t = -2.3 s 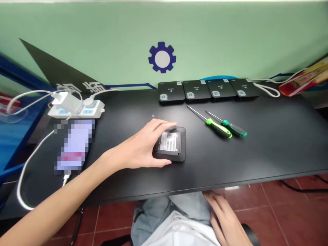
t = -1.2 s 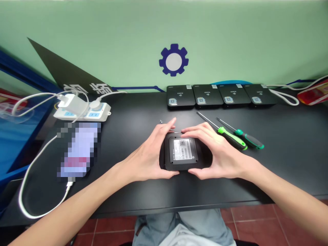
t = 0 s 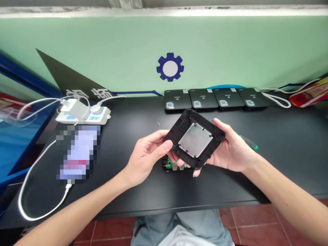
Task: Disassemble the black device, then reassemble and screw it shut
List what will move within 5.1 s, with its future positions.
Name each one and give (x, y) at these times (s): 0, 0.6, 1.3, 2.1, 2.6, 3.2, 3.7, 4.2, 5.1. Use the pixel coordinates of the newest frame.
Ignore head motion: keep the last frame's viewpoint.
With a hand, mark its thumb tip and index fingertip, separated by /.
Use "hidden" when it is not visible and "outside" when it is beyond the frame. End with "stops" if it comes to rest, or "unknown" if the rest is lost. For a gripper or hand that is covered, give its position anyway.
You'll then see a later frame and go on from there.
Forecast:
black device cover with label and inner metal plate: (195, 139) (137, 121) (165, 156) (177, 160) (180, 164) (181, 160) (180, 157) stops
black device body with green circuit board: (177, 161) (179, 153) (182, 124) stops
lime green and black screwdriver: (223, 135) (223, 135) (223, 135) (223, 135) (223, 135) (223, 134) (239, 133) (264, 139) (198, 109)
left hand: (175, 142)/(182, 136) (124, 112)/(126, 116) (162, 135)/(154, 150) (179, 164)/(175, 142) (175, 176)/(179, 154) (175, 170)/(176, 154) (174, 166)/(176, 147) (175, 165)/(177, 145) (176, 162)/(178, 145)
right hand: (212, 117)/(174, 139) (184, 172)/(182, 167) (187, 144)/(186, 135) (187, 140)/(187, 131) (234, 111)/(235, 100) (223, 140)/(229, 134) (240, 141)/(243, 135) (248, 128)/(255, 126) (193, 121)/(202, 122)

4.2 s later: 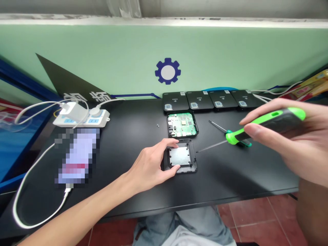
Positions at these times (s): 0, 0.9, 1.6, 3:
lime green and black screwdriver: (251, 130) (201, 113) (204, 116) (204, 117)
left hand: (176, 165)/(177, 144) (176, 161)/(178, 145) (177, 160)/(178, 146) (177, 162)/(178, 156)
right hand: (241, 125)/(247, 124) (192, 119)/(200, 121) (195, 122)/(215, 124) (197, 121)/(204, 123)

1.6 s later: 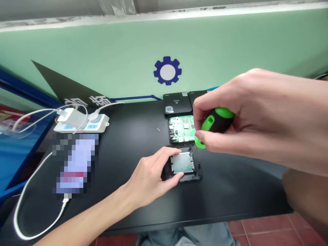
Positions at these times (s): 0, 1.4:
left hand: (179, 170)/(180, 154) (179, 171)/(180, 165)
right hand: (198, 132)/(223, 134) (200, 129)/(209, 131)

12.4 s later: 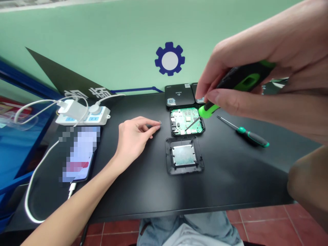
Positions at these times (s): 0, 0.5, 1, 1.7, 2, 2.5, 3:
lime green and black screwdriver: hidden (223, 97) (224, 101) (222, 122) (222, 132) (225, 136) (223, 135)
left hand: (159, 126)/(159, 125) (160, 127)/(161, 127) (158, 119)/(155, 132) (182, 163)/(184, 145) (185, 162)/(184, 146) stops

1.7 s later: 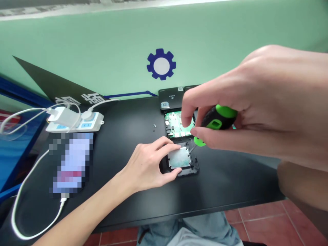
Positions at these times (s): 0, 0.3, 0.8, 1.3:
lime green and black screwdriver: (210, 126) (211, 135) (214, 139) (211, 138)
right hand: (197, 130)/(192, 121) (200, 136)/(207, 137) (208, 137)/(220, 148) (206, 132)/(221, 145)

